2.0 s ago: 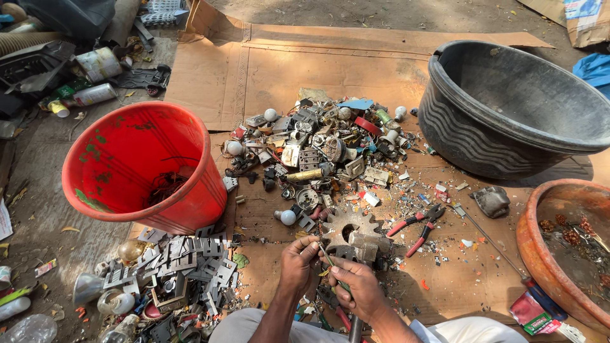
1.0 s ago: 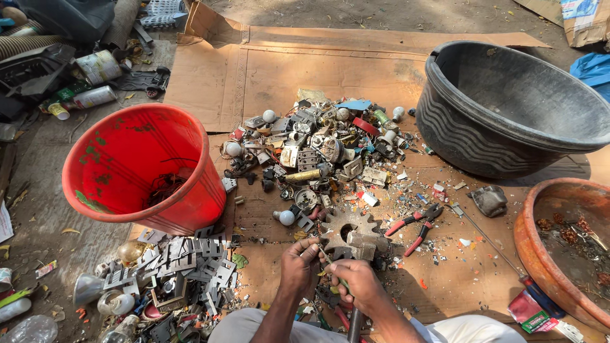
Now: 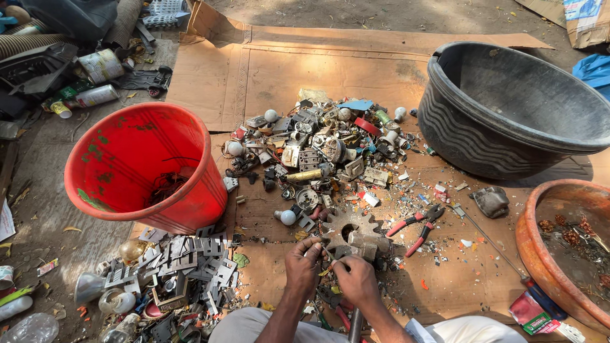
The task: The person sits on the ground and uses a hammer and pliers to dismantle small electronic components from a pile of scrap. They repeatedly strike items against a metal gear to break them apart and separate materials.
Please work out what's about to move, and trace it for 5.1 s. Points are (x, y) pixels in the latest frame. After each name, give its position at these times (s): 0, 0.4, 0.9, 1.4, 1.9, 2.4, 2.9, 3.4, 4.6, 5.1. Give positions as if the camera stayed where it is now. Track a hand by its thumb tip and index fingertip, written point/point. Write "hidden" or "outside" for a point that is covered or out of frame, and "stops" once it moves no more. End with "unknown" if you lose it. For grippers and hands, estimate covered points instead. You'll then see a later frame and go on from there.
green-handled screwdriver: (335, 261) (336, 260) (335, 260) (346, 257) (349, 257) (346, 258) (387, 240) (364, 279) (404, 269) hidden
small electrical component: (320, 243) (318, 241) (319, 241) (333, 247) (332, 247) (329, 248) (326, 243) (354, 263) (331, 241) (332, 235)
left hand: (319, 244)/(322, 240) (318, 243)/(320, 238) (317, 243)/(319, 237) (329, 249)/(333, 245) (329, 248)/(332, 246) (331, 249)/(337, 249) (325, 245)/(328, 243) (348, 264)/(355, 258) (330, 244)/(325, 234) (326, 239)/(329, 233)
right hand: (332, 263)/(338, 262) (331, 263)/(338, 256) (333, 264)/(339, 257) (337, 254)/(336, 247) (336, 254)/(332, 250) (335, 257)/(332, 249) (374, 235)/(376, 232) (361, 261)/(352, 256) (418, 281)/(411, 275) (352, 274)/(357, 274)

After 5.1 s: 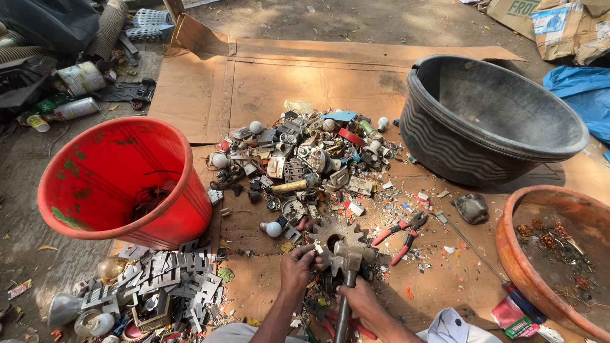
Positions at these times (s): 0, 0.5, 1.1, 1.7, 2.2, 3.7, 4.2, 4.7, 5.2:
metal-handled hammer: (350, 272) (317, 234) (315, 246) (329, 246) (328, 252) (330, 254) (332, 257) (336, 249) (348, 264)
right hand: (339, 287)/(344, 286) (337, 276)/(347, 262) (334, 276)/(341, 262) (340, 267)/(347, 256) (334, 277)/(339, 271) (339, 276)/(344, 262) (339, 277)/(347, 258) (338, 268)/(346, 252) (343, 271)/(344, 275)

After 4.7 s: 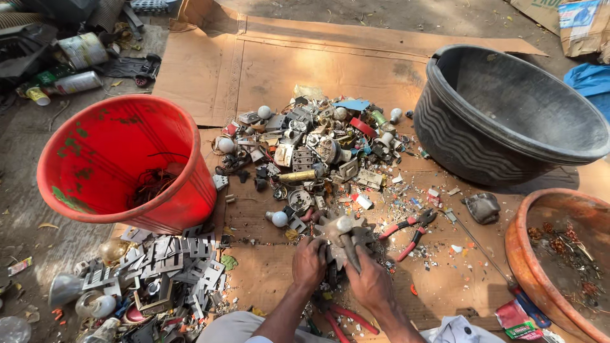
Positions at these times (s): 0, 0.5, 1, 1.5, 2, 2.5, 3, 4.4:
metal-handled hammer: (348, 245) (358, 260) stops
small electrical component: (324, 243) (321, 238) (340, 266) (340, 267) (335, 272) (335, 271) (331, 275) (329, 271)
left hand: (323, 245)/(323, 241) (319, 239)/(318, 238) (340, 269)/(339, 269) (335, 267)/(335, 269) (328, 265)/(334, 276) (328, 272)/(331, 273) (328, 275)/(324, 283) (322, 268)/(327, 275)
right hand: (347, 263)/(356, 246) (351, 266)/(352, 270) (347, 270)/(343, 261) (350, 274)/(344, 264) (345, 278)/(342, 271) (341, 275)/(334, 277) (338, 279)/(330, 276) (337, 276)/(329, 273)

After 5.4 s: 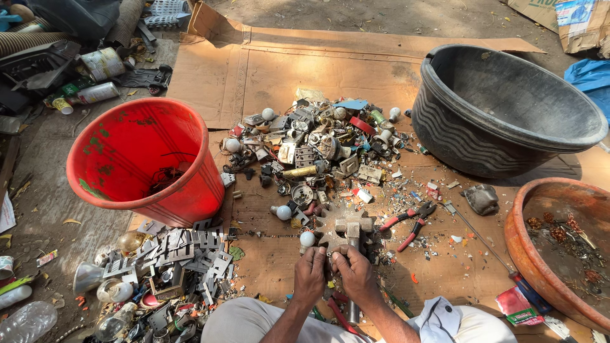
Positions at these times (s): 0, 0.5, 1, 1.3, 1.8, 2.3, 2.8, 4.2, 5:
green-handled screwdriver: hidden hidden hidden hidden hidden hidden hidden (339, 272) (333, 251)
small electrical component: (329, 252) (325, 248) (326, 253) (329, 254) (333, 251) (331, 251) (333, 251) (306, 233) (317, 233)
left hand: (322, 248)/(328, 260) (317, 246)/(326, 264) (322, 246)/(327, 264) (319, 247)/(325, 256) (331, 256)/(334, 247) (324, 251)/(328, 249) (330, 256)/(333, 253) (299, 230)/(304, 228) (311, 231)/(313, 231)
right hand: (336, 255)/(331, 255) (334, 255)/(330, 258) (331, 259)/(328, 259) (337, 255)/(332, 258) (339, 253)/(332, 256) (336, 257)/(334, 250) (338, 255)/(334, 251) (331, 277)/(333, 275) (328, 254)/(329, 242)

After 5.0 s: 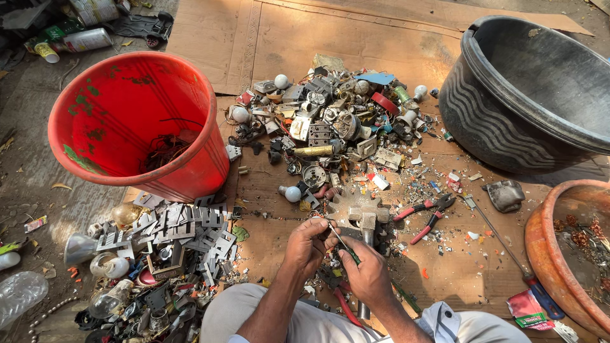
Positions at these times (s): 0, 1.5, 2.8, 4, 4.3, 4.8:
metal-handled hammer: (368, 233) (368, 233) (369, 247) (364, 235) (363, 237) (359, 239)
left hand: (323, 222)/(325, 221) (329, 227)/(332, 230) (334, 231)/(337, 228) stops
right hand: (342, 251)/(343, 237) (347, 251)/(343, 245) (357, 259)/(370, 244) stops

